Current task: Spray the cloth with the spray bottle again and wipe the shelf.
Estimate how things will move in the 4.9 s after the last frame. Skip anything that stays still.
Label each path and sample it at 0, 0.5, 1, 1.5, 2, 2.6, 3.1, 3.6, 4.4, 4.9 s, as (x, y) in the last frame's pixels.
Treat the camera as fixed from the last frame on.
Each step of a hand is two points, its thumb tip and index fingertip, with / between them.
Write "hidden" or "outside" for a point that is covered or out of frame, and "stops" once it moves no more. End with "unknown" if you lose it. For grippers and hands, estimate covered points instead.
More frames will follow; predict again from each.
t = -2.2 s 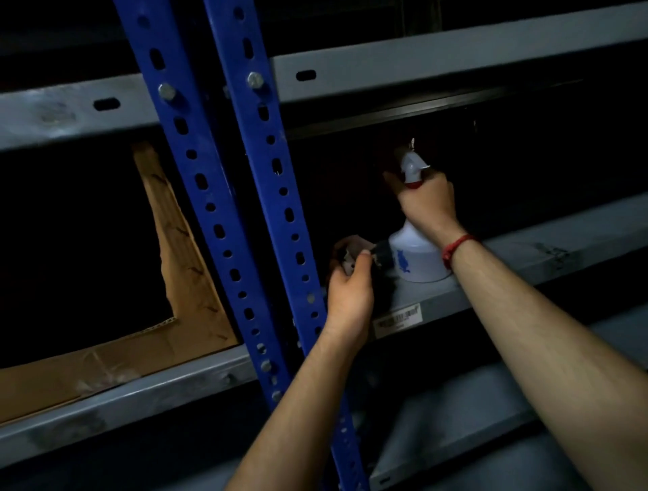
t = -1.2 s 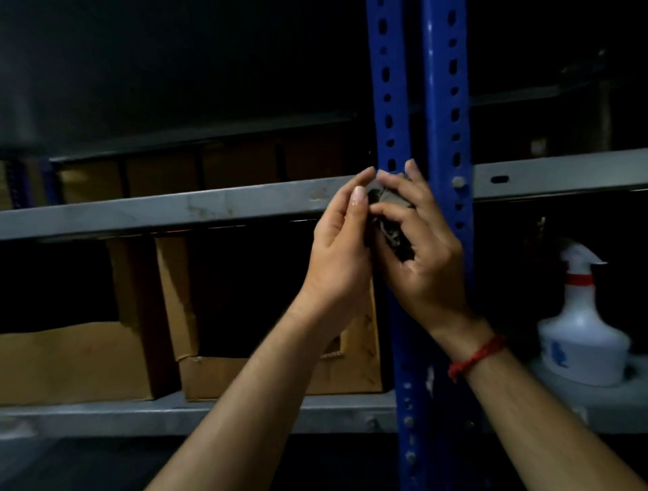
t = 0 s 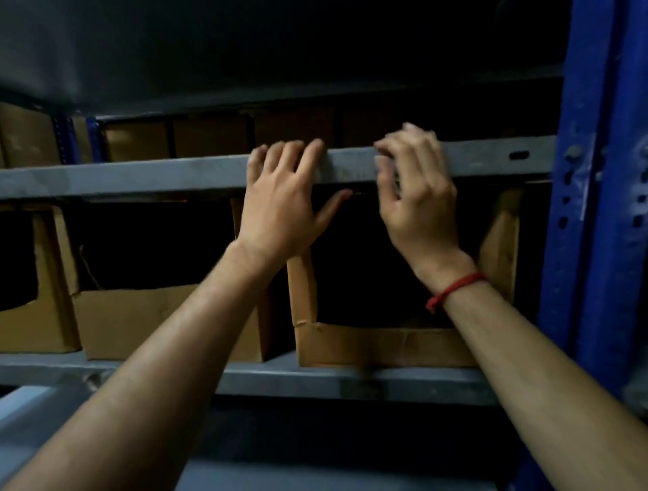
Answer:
small grey cloth: (396, 177) (541, 386) (544, 399) (542, 390) (507, 447) (515, 459) (503, 482) hidden hidden hidden
left hand: (344, 191)/(316, 144) (449, 451)/(447, 410) outside/(506, 467) outside outside outside outside outside outside/(371, 473) outside/(370, 474)
right hand: (392, 154)/(388, 144) (528, 367)/(527, 344) (545, 420)/(542, 391) (525, 405)/(530, 375) (519, 484)/(493, 466) (518, 441)/(497, 426) outside/(498, 484) outside outside outside

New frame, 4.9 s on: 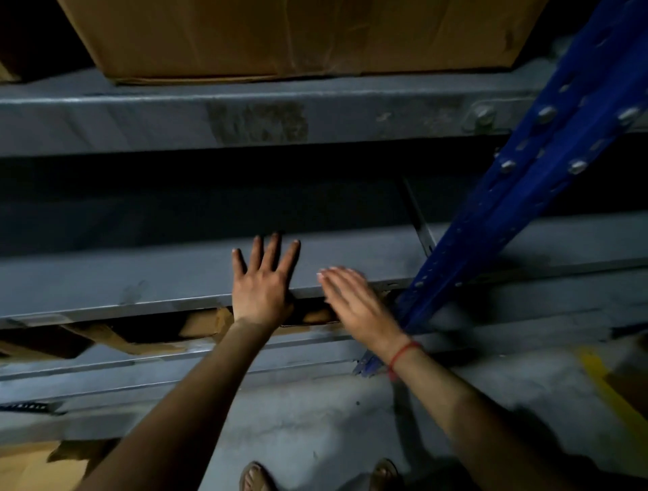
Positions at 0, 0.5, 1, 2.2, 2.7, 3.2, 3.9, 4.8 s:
left hand: (295, 289)/(292, 235) (289, 291)/(291, 234) (288, 297)/(277, 235) (198, 295)/(186, 244) (74, 323)/(51, 249) (74, 319)/(49, 251) (72, 318)/(48, 250) outside
right hand: (343, 292)/(327, 269) (398, 296)/(384, 263) (330, 289)/(325, 266) (193, 306)/(177, 280) (230, 300)/(229, 273) (59, 319)/(51, 289) (88, 312)/(83, 287) outside

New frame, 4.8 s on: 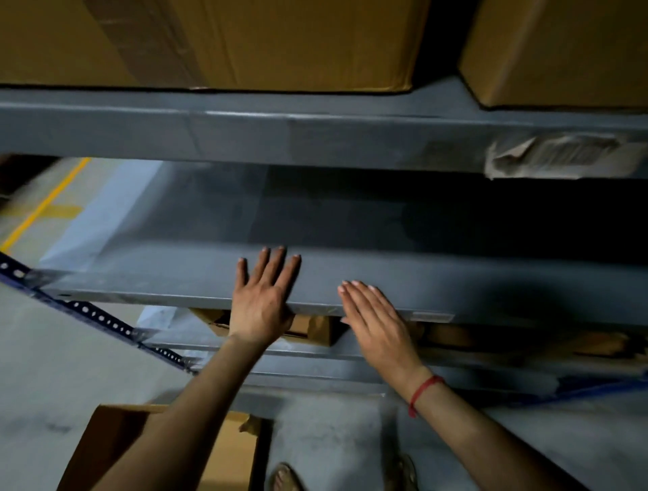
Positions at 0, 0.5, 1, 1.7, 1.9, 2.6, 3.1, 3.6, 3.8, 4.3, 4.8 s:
small grey cloth: hidden (354, 324) (271, 306) (223, 311) (163, 309) (160, 292) (81, 286) (121, 290) (119, 284) (54, 286) outside
left hand: (286, 316)/(291, 257) (277, 309)/(290, 258) (276, 317)/(273, 257) (233, 331)/(206, 302) (181, 316)/(195, 318) (156, 294)/(160, 291) (63, 292)/(64, 295) (98, 285)/(102, 302) (108, 286)/(98, 301) (39, 299)/(26, 302) outside
right hand: (349, 311)/(348, 282) (362, 318)/(357, 286) (273, 310)/(275, 278) (239, 306)/(226, 284) (177, 308)/(166, 289) (171, 300)/(167, 261) (171, 300)/(174, 265) (176, 298)/(173, 266) (177, 298)/(175, 267) (173, 302)/(180, 271) (167, 301)/(181, 273)

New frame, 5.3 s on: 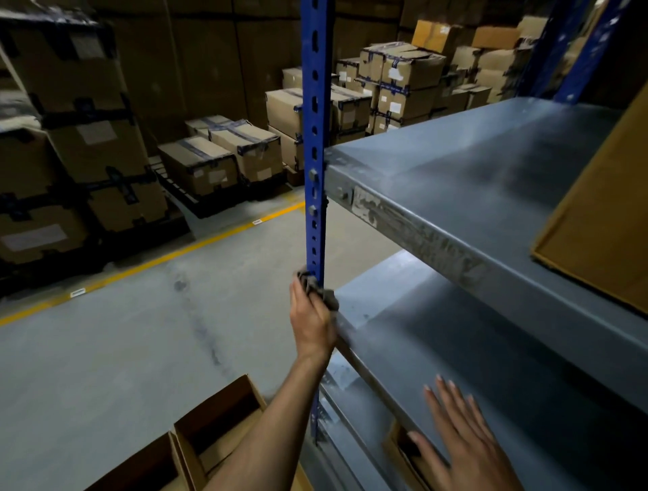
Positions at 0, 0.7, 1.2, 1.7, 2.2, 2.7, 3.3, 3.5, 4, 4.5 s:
small grey cloth: (318, 290) (383, 349) (369, 332) (329, 308) (342, 290) (393, 259) (416, 248) (419, 246) (426, 242) (447, 231)
left hand: (311, 286)/(312, 270) (386, 368)/(392, 327) (359, 352)/(354, 330) (333, 337)/(328, 316) (375, 345)/(345, 312) (372, 312)/(357, 305) (382, 309)/(382, 296) (396, 284)/(385, 276) (405, 293)/(404, 283) (403, 293)/(401, 286)
right hand: (414, 430)/(428, 396) (401, 418)/(421, 358) (367, 350)/(362, 326) (336, 312)/(327, 299) (349, 289)/(345, 282) (398, 261)/(393, 254) (423, 252)/(420, 246) (395, 279)/(385, 268) (435, 246)/(431, 239) (458, 239)/(462, 235)

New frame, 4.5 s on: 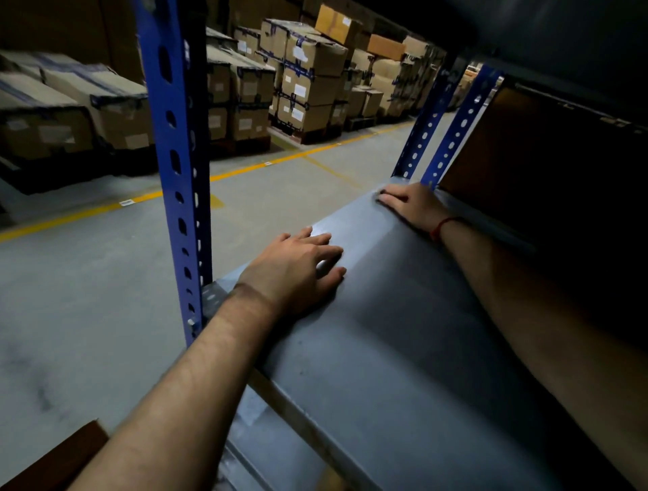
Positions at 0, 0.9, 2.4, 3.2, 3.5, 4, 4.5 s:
small grey cloth: (381, 193) (471, 245) (385, 274) (334, 338) (443, 348) (515, 387) (551, 401)
left hand: (348, 267)/(335, 260) (350, 302)/(328, 287) (365, 384)/(342, 228) (338, 452)/(362, 299) (341, 451)/(365, 296) (346, 453)/(375, 310) outside/(548, 396)
right hand: (395, 202)/(397, 199) (452, 236)/(457, 227) (376, 271)/(382, 285) (348, 351)/(336, 343) (440, 353)/(432, 357) (519, 393)/(505, 395) (565, 410)/(552, 400)

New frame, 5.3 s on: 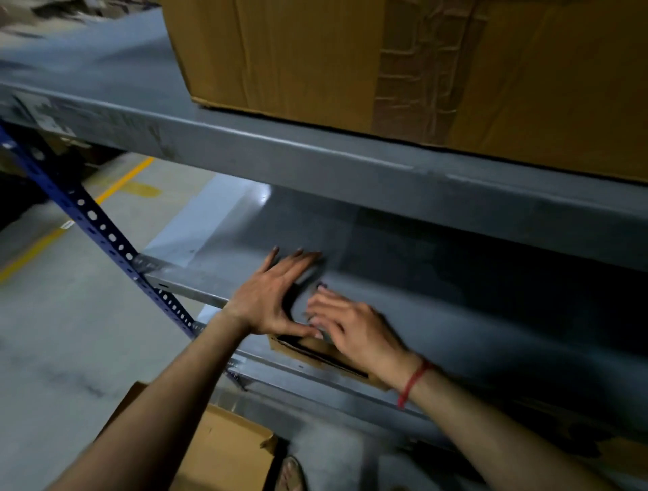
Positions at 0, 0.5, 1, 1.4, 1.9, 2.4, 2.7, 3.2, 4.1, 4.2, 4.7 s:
small grey cloth: (318, 299) (365, 288) (392, 288) (443, 251) (473, 262) (477, 284) (443, 339) (488, 329) (558, 306) (567, 300) (596, 290)
left hand: (320, 333)/(318, 253) (382, 354)/(349, 267) (425, 366)/(372, 278) (428, 367)/(376, 285) (433, 368)/(376, 287) (428, 367)/(396, 296) (429, 368)/(395, 296) (517, 397)/(462, 309) (600, 435)/(567, 334) (603, 427)/(556, 327) (629, 434)/(546, 327)
right hand: (319, 317)/(311, 316) (369, 290)/(362, 295) (396, 299)/(386, 301) (444, 257)/(446, 258) (477, 267)/(470, 253) (477, 290)/(473, 288) (449, 365)/(436, 358) (488, 336)/(483, 332) (569, 321)/(554, 317) (573, 307)/(563, 304) (601, 298)/(591, 286)

